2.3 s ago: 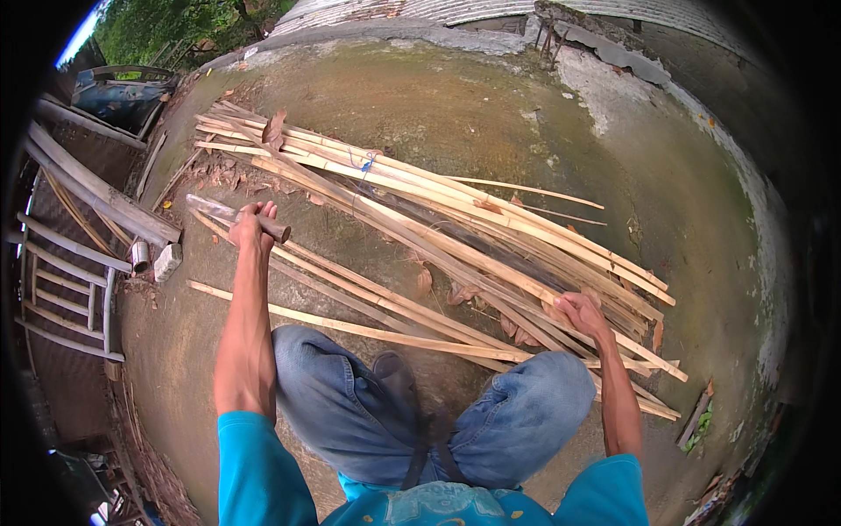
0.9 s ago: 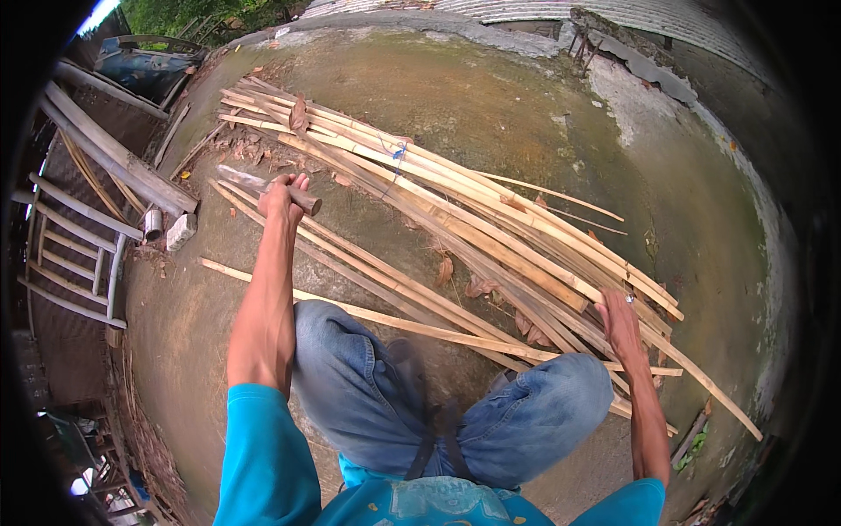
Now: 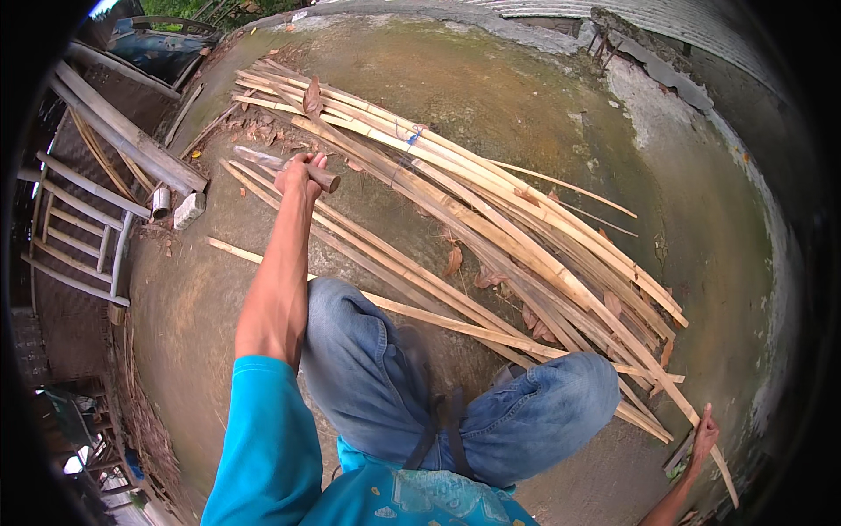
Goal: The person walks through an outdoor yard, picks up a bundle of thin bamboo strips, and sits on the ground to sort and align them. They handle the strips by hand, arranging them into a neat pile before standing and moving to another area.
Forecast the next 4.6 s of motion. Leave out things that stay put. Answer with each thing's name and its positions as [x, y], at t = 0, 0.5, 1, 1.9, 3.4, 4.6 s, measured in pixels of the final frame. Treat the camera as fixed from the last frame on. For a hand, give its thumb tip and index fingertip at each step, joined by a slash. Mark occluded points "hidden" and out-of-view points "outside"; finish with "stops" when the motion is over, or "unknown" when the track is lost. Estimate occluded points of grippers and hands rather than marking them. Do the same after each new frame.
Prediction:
machete with wooden handle: [286, 167] [241, 184] [305, 292] [340, 267] hidden hidden
small bunch of loose bamboo strips: [420, 287] [420, 287] [420, 287] [412, 274] [425, 336] [418, 332]
long pale bamboo strip: [589, 300] [554, 223] [405, 268] hidden hidden hidden
left hand: [307, 151]/[306, 155] [260, 165]/[258, 167] [330, 287]/[325, 290] [353, 269]/[349, 266] unknown
right hand: [708, 406]/[702, 430] [684, 346]/[675, 379] [486, 308]/[494, 277] [485, 346]/[497, 319] [461, 355]/[461, 353] [532, 310]/[530, 319]

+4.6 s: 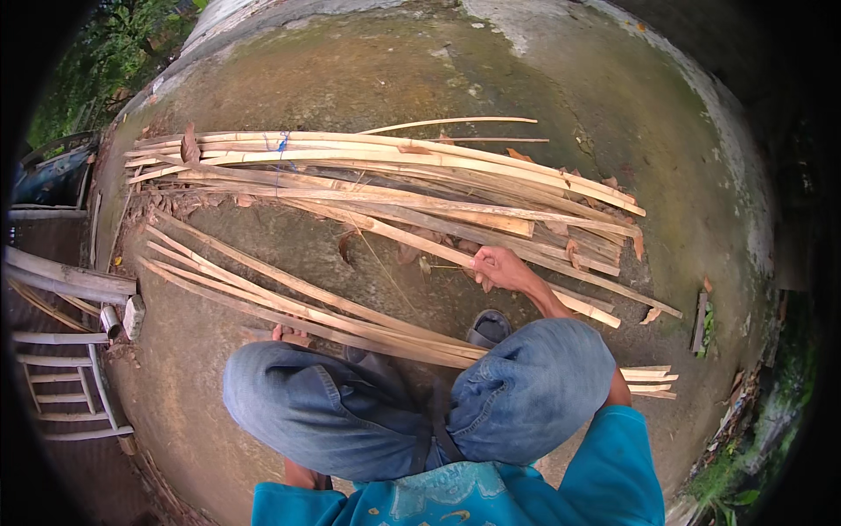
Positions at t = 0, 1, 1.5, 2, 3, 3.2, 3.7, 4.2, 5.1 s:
small bunch of loose bamboo strips: [374, 334] [374, 334] [374, 334] [374, 334] [374, 334] [374, 334] [374, 334] [374, 334] [366, 314]
long pale bamboo strip: [414, 242] [441, 259] [477, 276] [497, 269] [456, 245] [491, 232] [462, 195] [339, 176] [337, 309]
right hand: [468, 263]/[472, 272] [607, 323]/[618, 310] [456, 270]/[457, 257] [570, 307]/[567, 296] [538, 285]/[534, 271] [613, 254]/[621, 251] [647, 237]/[664, 253] [371, 187]/[403, 194] [438, 341]/[429, 318]

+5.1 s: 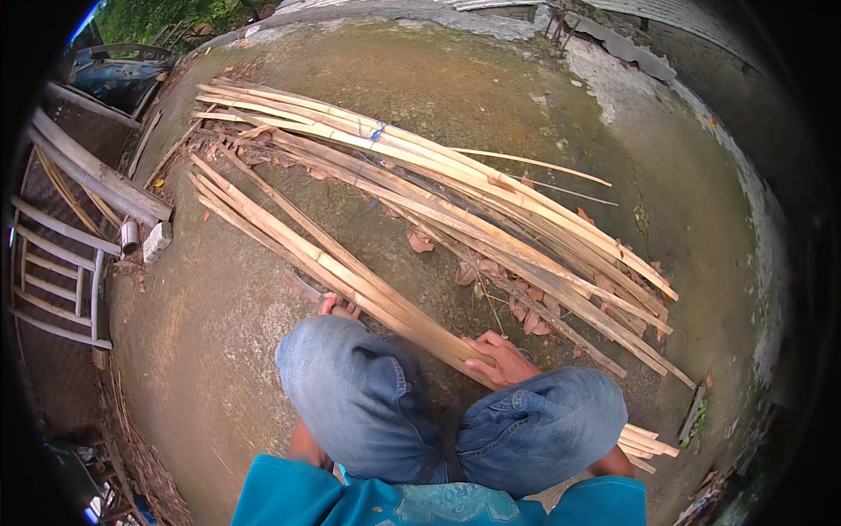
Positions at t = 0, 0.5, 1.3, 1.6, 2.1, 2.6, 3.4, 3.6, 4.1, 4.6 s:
small bunch of loose bamboo strips: [401, 320] [412, 337] stops
right hand: [472, 364]/[469, 341] [452, 376]/[459, 339] [543, 296]/[549, 277] [556, 283]/[560, 275] [561, 263]/[569, 267] [547, 268]/[563, 279] [548, 288]/[556, 289] [534, 310]/[542, 313] [554, 296]/[558, 289] [564, 287]/[571, 275]

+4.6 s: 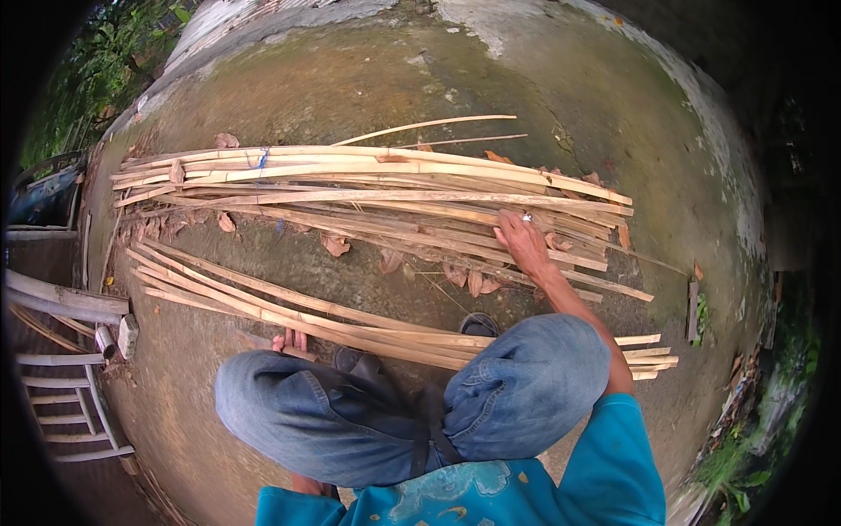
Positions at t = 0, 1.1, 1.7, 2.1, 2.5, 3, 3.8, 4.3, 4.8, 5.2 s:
machete with wooden handle: hidden [247, 300] [273, 248] [280, 262] [269, 268] [276, 274] [269, 284] [269, 282] [257, 297] [184, 324]
brownish bamboo strip: hidden [415, 233] [414, 220] [407, 217] [426, 235] [457, 251] [494, 258] [502, 273] [519, 282] [429, 295]
right hand: [496, 234]/[500, 220] [480, 256]/[483, 250] [501, 239]/[495, 234] [501, 244]/[490, 231] [572, 274]/[561, 259] [550, 271]/[548, 259] [608, 302]/[611, 295] [555, 280]/[557, 268] [562, 304]/[570, 303] [471, 309]/[475, 308]

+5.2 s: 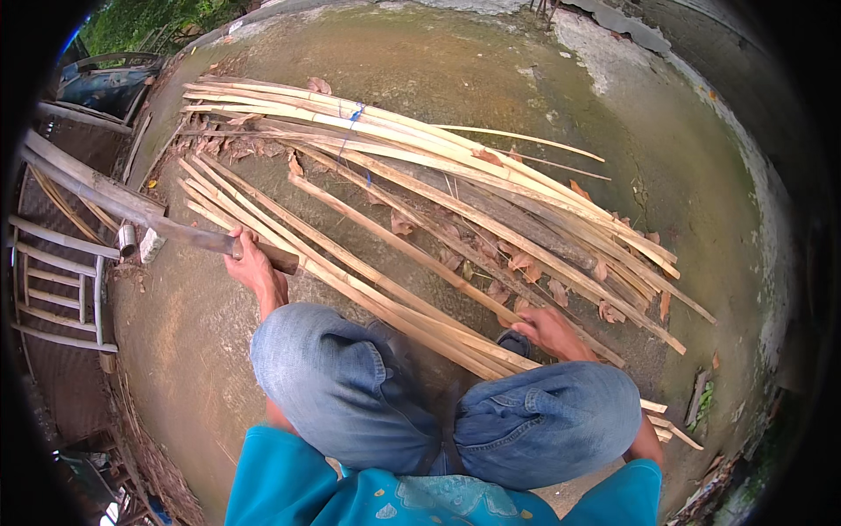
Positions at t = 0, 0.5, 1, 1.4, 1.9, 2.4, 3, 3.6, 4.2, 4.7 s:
machete with wooden handle: [226, 245] [255, 241] [262, 240] [266, 242] [273, 245] [276, 253] [280, 256] [279, 256] [280, 267] [277, 275]
brownish bamboo strip: [480, 299] [429, 286] stops
long tan bamboo strip: [447, 238] [449, 241] [473, 243] [500, 264] [511, 275] [514, 273] [528, 256] [554, 288] [495, 243] [364, 284]
left hand: [248, 231]/[239, 230] [272, 233]/[268, 231] [282, 235]/[278, 233] [287, 238]/[282, 235] [292, 239]/[286, 237] [289, 244]/[284, 244] [294, 248]/[291, 248] [296, 254]/[293, 253] [299, 266]/[299, 268] [301, 274]/[302, 275]
right hand: [517, 325]/[520, 325] [490, 280]/[499, 264] [529, 275]/[533, 293] [618, 353]/[626, 362] [616, 334]/[622, 325] [538, 298]/[546, 292] [607, 322]/[611, 323] [700, 390]/[706, 387] [692, 359]/[690, 364] [440, 296]/[457, 261]

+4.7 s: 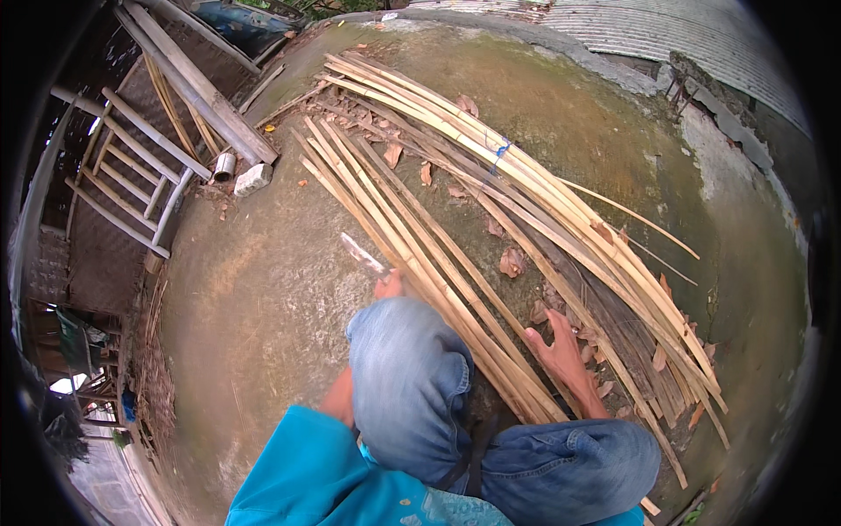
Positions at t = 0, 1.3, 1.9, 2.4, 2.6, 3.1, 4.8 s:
machete with wooden handle: [373, 263] [412, 258] [428, 285] [430, 289] [430, 291] [427, 294] [360, 302]
small bunch of loose bamboo strips: [453, 313] [479, 295] [467, 297] [465, 303] [462, 304] [467, 312] [537, 242]
brownish bamboo strip: [493, 302] [481, 260] [475, 281] [521, 285] [514, 278] [504, 308] hidden
left hand: [398, 271]/[396, 272] [427, 262]/[426, 258] [430, 266]/[434, 259] [429, 269]/[433, 265] [428, 269]/[431, 265] [428, 275]/[431, 269] [382, 318]/[382, 313]
right hand: [525, 337]/[546, 312] [526, 388]/[523, 377] [517, 397]/[536, 374] [566, 364]/[564, 370] [546, 328]/[542, 331] [507, 347]/[527, 334] [611, 358]/[622, 331]

